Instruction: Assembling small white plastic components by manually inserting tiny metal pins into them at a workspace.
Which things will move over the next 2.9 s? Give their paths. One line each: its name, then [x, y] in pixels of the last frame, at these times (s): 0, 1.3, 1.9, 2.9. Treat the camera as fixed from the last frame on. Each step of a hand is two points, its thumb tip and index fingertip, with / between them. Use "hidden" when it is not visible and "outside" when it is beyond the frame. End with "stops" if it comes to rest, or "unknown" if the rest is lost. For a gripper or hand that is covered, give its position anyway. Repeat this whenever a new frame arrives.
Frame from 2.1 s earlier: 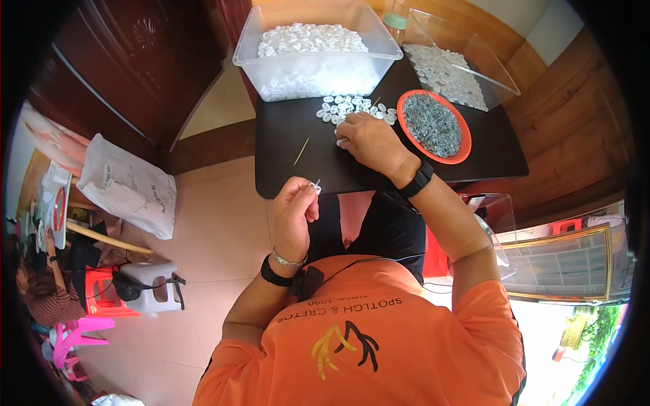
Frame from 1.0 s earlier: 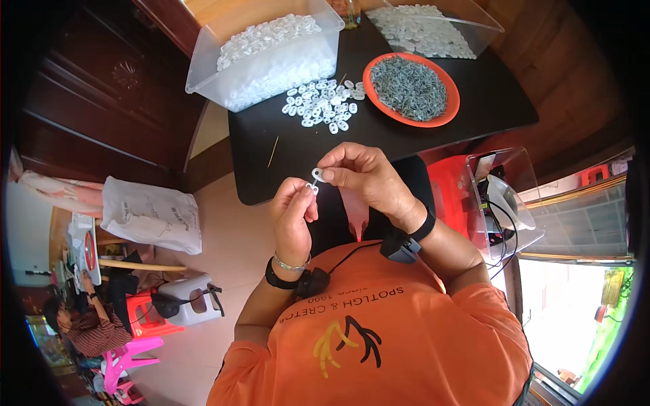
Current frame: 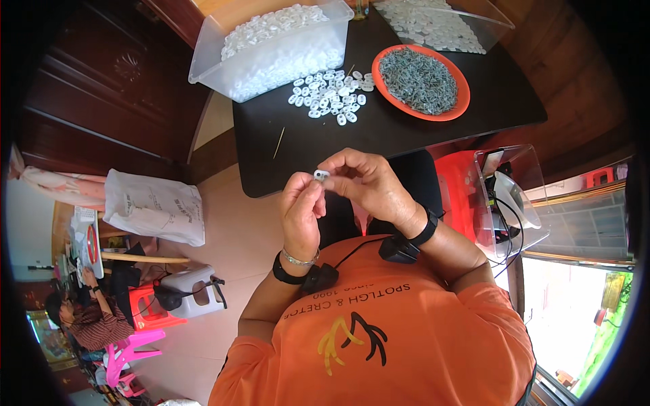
white plastic insert with metal pin: [318, 181] [329, 212] [327, 199] hidden
white oval plastic shell: [321, 175] [328, 204] [327, 196] hidden
left hand: [312, 181]/[320, 188] [323, 219]/[318, 193] [320, 206]/[318, 192] [309, 196]/[311, 196]
right hand: [327, 183]/[323, 174] [335, 223]/[324, 201] [334, 207]/[325, 196] [393, 53]/[392, 49]

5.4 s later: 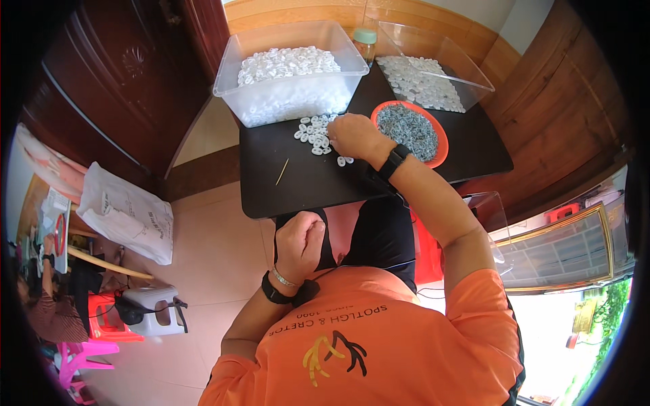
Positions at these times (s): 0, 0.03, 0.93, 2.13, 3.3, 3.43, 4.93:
small white plastic insert: hidden hidden [309, 199] [314, 187] [302, 190] [304, 190] hidden
left hand: [318, 222]/[319, 224] [318, 222]/[319, 223] [313, 202]/[316, 207] [306, 186]/[309, 194] [297, 189]/[300, 195] [298, 188]/[301, 194] unknown
right hand: [338, 139]/[338, 138] [339, 139]/[338, 138] [316, 196]/[312, 195] [399, 133]/[397, 126] [399, 144]/[384, 137] [398, 145]/[383, 139] [412, 123]/[418, 126]

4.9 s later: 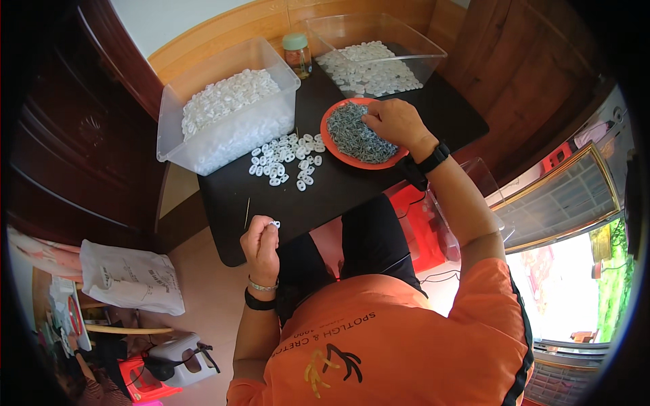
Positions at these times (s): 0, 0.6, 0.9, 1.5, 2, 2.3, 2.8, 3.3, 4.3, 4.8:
tiny metal pin: hidden hidden hidden hidden hidden hidden hidden hidden [330, 178] [309, 199]
right hand: [366, 119]/[375, 119] [367, 124]/[376, 125] [371, 124]/[374, 120] [371, 125]/[374, 124] [377, 128]/[374, 124] [372, 132]/[372, 131] [373, 133]/[373, 131] [376, 129]/[377, 125] [335, 173]/[327, 181] [314, 201]/[312, 199]

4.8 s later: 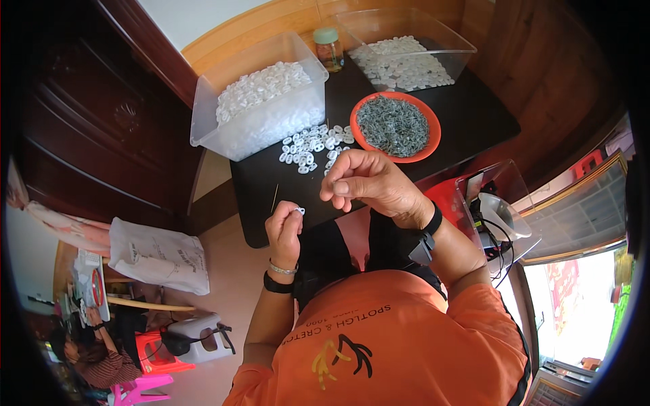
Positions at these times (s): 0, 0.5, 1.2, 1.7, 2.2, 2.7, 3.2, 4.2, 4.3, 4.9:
small white plastic insert: [301, 211] [304, 223] [312, 232] [319, 238] [320, 236] [319, 240] [316, 239] [309, 236] stops
tiny metal pin: [331, 186] [315, 208] [310, 225] [313, 234] [316, 231] hidden hidden [309, 229] stops
white oval plastic shell: [328, 174] [328, 174] [328, 174] [328, 174] [328, 174] [328, 174] [328, 174] hidden hidden [313, 219]
left hand: [295, 210]/[300, 215] [297, 223]/[304, 228] [308, 233]/[311, 239] [314, 239]/[316, 241] [314, 239]/[317, 244] [314, 242]/[315, 247] [315, 240]/[318, 245] [303, 236]/[308, 244] [303, 235]/[308, 243] [302, 231]/[309, 236]
right hand: [336, 188]/[334, 186] [323, 208]/[318, 204] [319, 223]/[314, 221] [320, 231]/[316, 231] [325, 230]/[316, 227] [319, 236]/[321, 231] [317, 235]/[324, 232] [333, 174]/[334, 170] [337, 175]/[333, 173] [322, 215]/[316, 211]

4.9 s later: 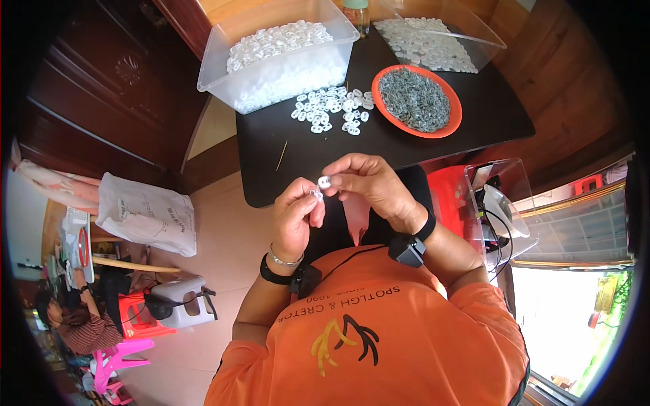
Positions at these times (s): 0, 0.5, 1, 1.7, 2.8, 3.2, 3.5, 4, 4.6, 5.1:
small white plastic insert: [317, 195] [322, 194] [322, 193] [323, 197] [326, 199] [326, 200] [327, 200] [325, 202] stops
white oval plastic shell: [324, 182] [332, 183] [324, 177] [323, 185] [325, 188] [326, 186] [326, 187] [325, 190] [327, 190] [326, 197]
right hand: [334, 178]/[327, 174] [335, 186]/[329, 179] [333, 173]/[330, 171] [332, 187]/[326, 180] [334, 189]/[329, 184] [335, 189]/[331, 183] [334, 190]/[330, 184] [334, 191]/[329, 187] stops

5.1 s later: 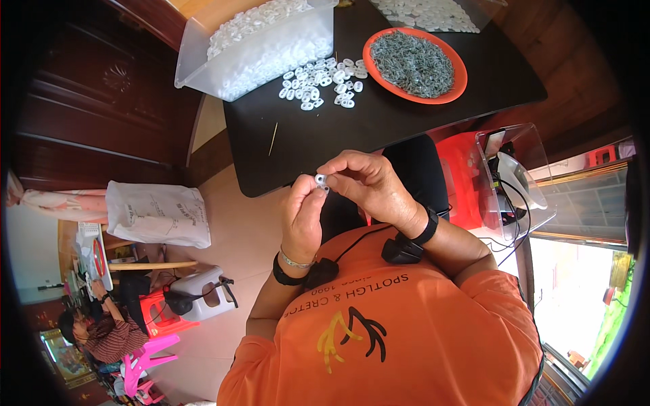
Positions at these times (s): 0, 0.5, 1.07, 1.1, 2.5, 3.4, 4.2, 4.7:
small white plastic insert: [324, 188] [321, 186] [323, 188] [323, 189] [323, 199] [325, 205] [324, 192] [323, 183]
white oval plastic shell: [320, 180] [318, 177] [322, 180] [322, 181] [322, 192] [323, 200] [323, 188] [323, 180]
left hand: [316, 189]/[321, 199] [314, 188]/[322, 192] [318, 191]/[322, 192] [318, 191]/[321, 189] [323, 206]/[310, 183] [323, 212]/[313, 189] [320, 201]/[315, 179] [318, 187]/[318, 175]
right hand: [329, 175]/[320, 171] [324, 194]/[317, 174] [329, 199]/[321, 176] [329, 200]/[321, 177] [331, 210]/[317, 188] [332, 213]/[319, 193] [331, 197]/[319, 185] [326, 186]/[316, 178]

